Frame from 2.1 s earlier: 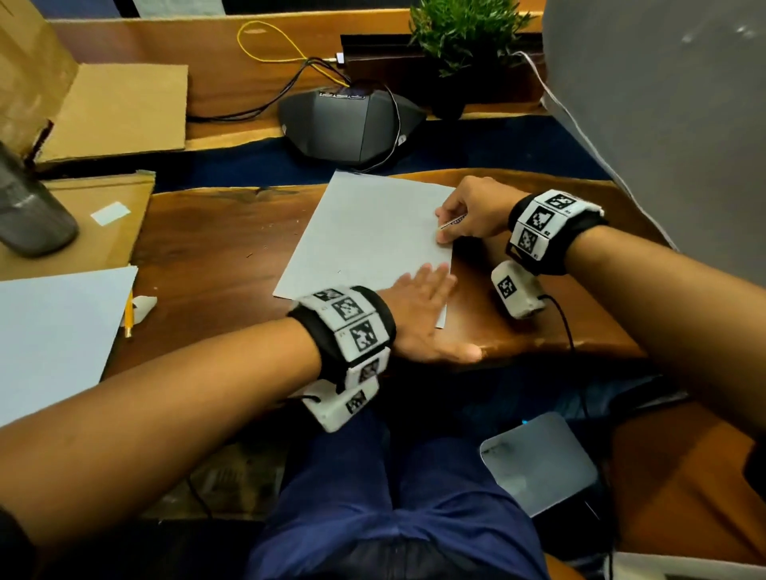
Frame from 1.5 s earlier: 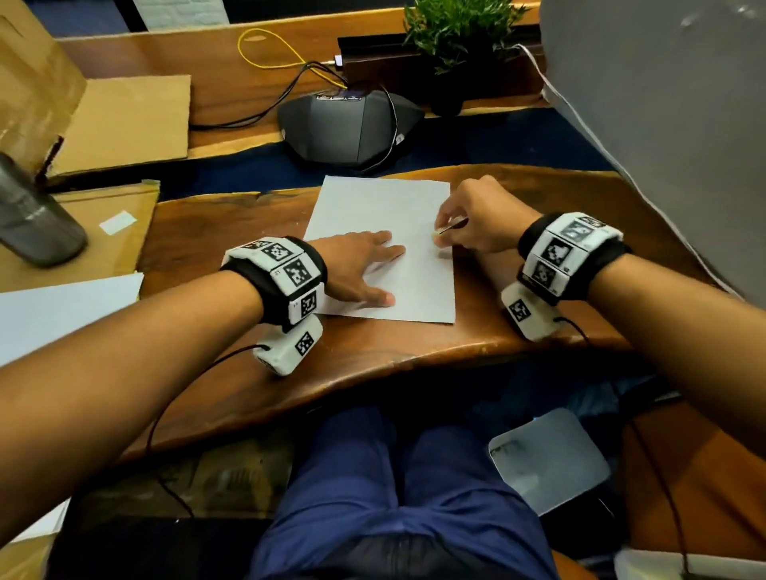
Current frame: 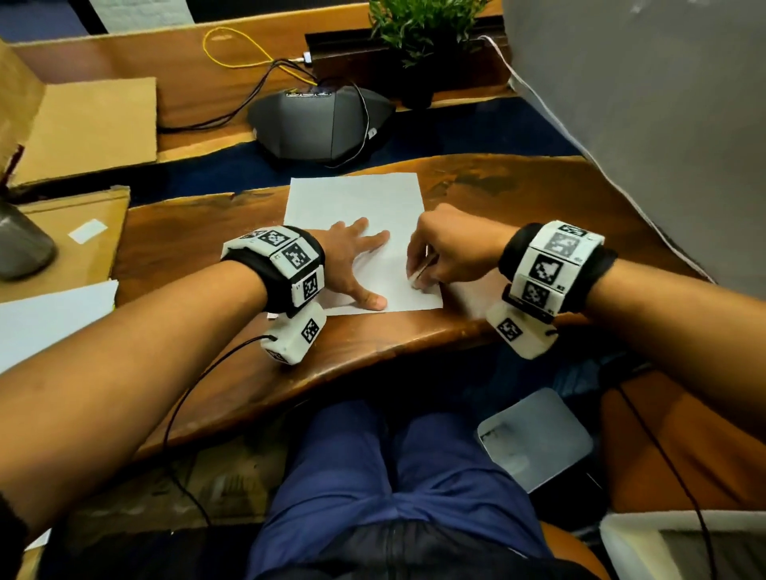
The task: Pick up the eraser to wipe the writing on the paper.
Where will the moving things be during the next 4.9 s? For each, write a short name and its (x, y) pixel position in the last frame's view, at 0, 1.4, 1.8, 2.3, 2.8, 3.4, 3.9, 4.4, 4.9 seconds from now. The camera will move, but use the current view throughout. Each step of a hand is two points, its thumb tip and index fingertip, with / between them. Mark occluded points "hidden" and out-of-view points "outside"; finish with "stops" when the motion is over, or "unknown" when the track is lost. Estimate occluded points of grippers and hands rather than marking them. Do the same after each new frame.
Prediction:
white sheet of paper: (357, 243) (333, 260) stops
white eraser in a printed sleeve: (421, 269) (404, 252) (413, 226) (398, 261) (403, 230) (400, 225) (387, 257) (390, 226) (377, 265)
right hand: (417, 278)/(407, 270) (397, 266)/(400, 262) (403, 243)/(408, 239) (392, 277)/(392, 271) (394, 244)/(396, 240) (389, 240)/(394, 236) (381, 275)/(384, 268) (383, 243)/(388, 237) (373, 278)/(379, 273)

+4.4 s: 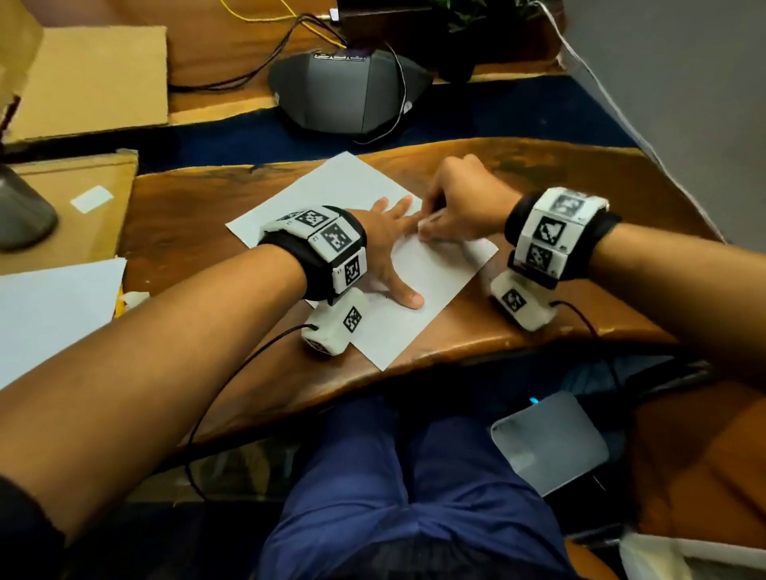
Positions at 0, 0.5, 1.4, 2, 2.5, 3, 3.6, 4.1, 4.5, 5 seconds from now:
white sheet of paper: (363, 251) (365, 252) (371, 248) (369, 246) (369, 246) (368, 245) (368, 246) (366, 246) (368, 246) (380, 240)
white eraser in a printed sleeve: (431, 216) (415, 261) (466, 216) (448, 245) (449, 242) (420, 280) (430, 245) (430, 239) (451, 212) (457, 201)
left hand: (419, 309)/(425, 210) (418, 313)/(418, 219) (412, 325)/(429, 220) (410, 331)/(428, 222) (410, 333)/(429, 222) (411, 334)/(428, 223) (410, 333)/(429, 226) (412, 335)/(430, 224) (411, 335)/(430, 220) (403, 312)/(414, 231)
right hand: (421, 235)/(427, 229) (410, 275)/(417, 270) (453, 230)/(456, 225) (435, 258)/(435, 254) (439, 254)/(446, 255) (417, 291)/(425, 295) (424, 256)/(432, 261) (425, 249)/(439, 252) (430, 225)/(440, 229) (439, 210)/(446, 218)

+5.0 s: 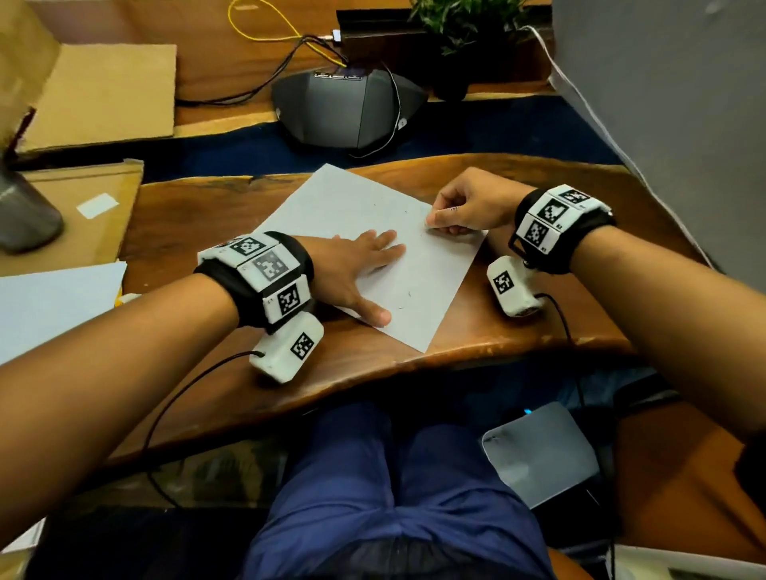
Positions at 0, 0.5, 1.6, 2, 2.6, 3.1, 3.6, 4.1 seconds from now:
white eraser in a printed sleeve: (444, 213) (443, 222) (426, 240) (428, 239) (419, 262) (423, 259) (422, 274) (438, 243)
left hand: (389, 317)/(402, 241) (395, 302)/(414, 233) (390, 324)/(414, 234) (389, 326)/(416, 232) (391, 328)/(421, 235) stops
right hand: (427, 220)/(434, 229) (427, 235)/(434, 229) (412, 256)/(421, 251) (418, 250)/(427, 248) (408, 276)/(418, 273) (418, 273)/(424, 270) (416, 289)/(430, 286) (427, 260)/(436, 256)

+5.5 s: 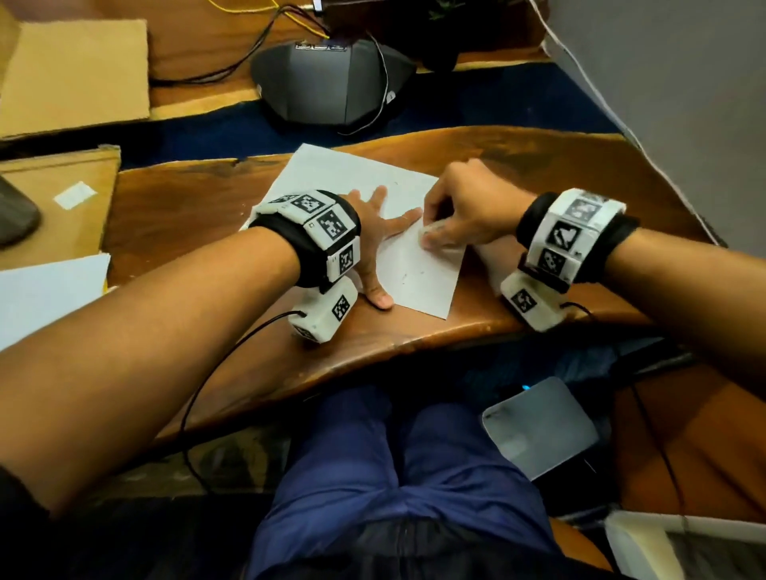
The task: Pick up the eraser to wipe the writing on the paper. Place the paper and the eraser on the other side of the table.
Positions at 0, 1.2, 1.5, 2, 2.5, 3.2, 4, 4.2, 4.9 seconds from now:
white sheet of paper: (363, 227) (368, 226) (371, 228) (367, 230) (352, 159) (364, 57) (464, 69) (499, 102) (528, 129)
white eraser in a printed sleeve: (434, 226) (464, 192) (459, 191) (461, 195) (477, 161) (511, 50) (605, 34) (612, 23) (553, 148)
left hand: (387, 311)/(417, 208) (389, 311)/(417, 213) (361, 219)/(330, 151) (351, 201)/(294, 166) (279, 106)/(279, 105) (230, 1)/(228, 15) (365, 79)/(340, 38) (411, 125)/(404, 28) (514, 166)/(477, 144)
right hand: (421, 245)/(431, 238) (449, 205)/(462, 209) (447, 205)/(461, 208) (448, 208)/(458, 207) (462, 168)/(472, 173) (497, 37)/(500, 48) (592, 35)/(601, 41) (599, 23)/(604, 33) (541, 149)/(544, 156)

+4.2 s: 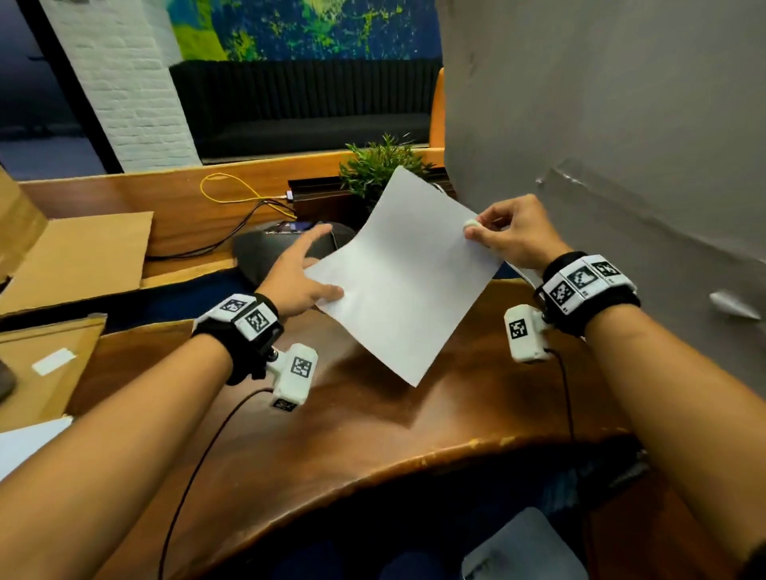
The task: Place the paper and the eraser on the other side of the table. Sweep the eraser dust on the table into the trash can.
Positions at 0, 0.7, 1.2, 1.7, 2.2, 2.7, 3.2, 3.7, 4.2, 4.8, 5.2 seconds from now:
white sheet of paper: (409, 273) (445, 283) (430, 275) stops
white eraser in a printed sleeve: (474, 225) (465, 295) (462, 297) (455, 296) stops
dark eraser dust: (347, 415) (347, 415) (347, 415) (347, 415) (347, 415) (347, 415) (347, 415) (347, 415) (370, 384) (376, 381) (379, 379)
left hand: (344, 293)/(335, 232) (437, 311)/(409, 294) (418, 326)/(404, 306) (305, 358)/(281, 328) (372, 432)/(334, 374) (314, 359)/(326, 354) (256, 428)/(210, 368) (272, 359)/(234, 326) (364, 398)/(347, 334) (402, 391)/(388, 343) (344, 353)/(313, 309)
right hand: (463, 227)/(469, 231) (455, 298)/(459, 302) (459, 318)/(468, 295) (466, 332)/(479, 288) (478, 410)/(497, 369) (488, 403)/(498, 378) (503, 407)/(509, 386) (503, 394)/(506, 377) (495, 396)/(499, 382) (495, 391)/(504, 381) (499, 390)/(504, 381)

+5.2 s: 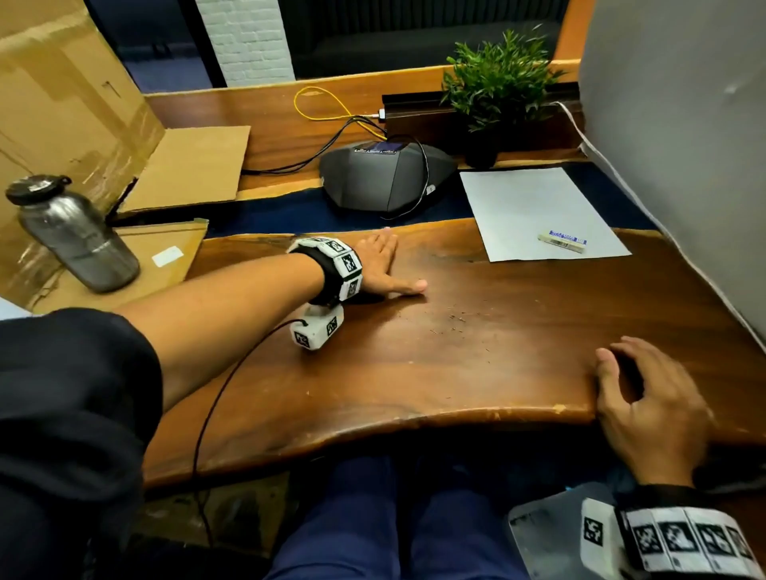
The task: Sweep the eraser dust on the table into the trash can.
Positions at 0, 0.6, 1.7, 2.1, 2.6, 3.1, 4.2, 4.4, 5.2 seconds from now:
dark eraser dust: (457, 321) (456, 318) (451, 321) (448, 322) (478, 320) (491, 329) stops
left hand: (424, 288)/(396, 237) (443, 295)/(411, 245) (554, 347)/(539, 288) (377, 351)/(336, 290) (507, 337)/(459, 267) (433, 440)/(361, 350) (500, 402)/(459, 304) (405, 512)/(447, 408) (441, 479)/(399, 367)
right hand: (606, 357)/(611, 349) (606, 355)/(609, 349) (605, 358)/(610, 351) (605, 357)/(610, 350) (605, 359)/(610, 351) (608, 355)/(613, 349) (609, 358)/(613, 351) (608, 356)/(613, 350) (631, 358)/(629, 355)

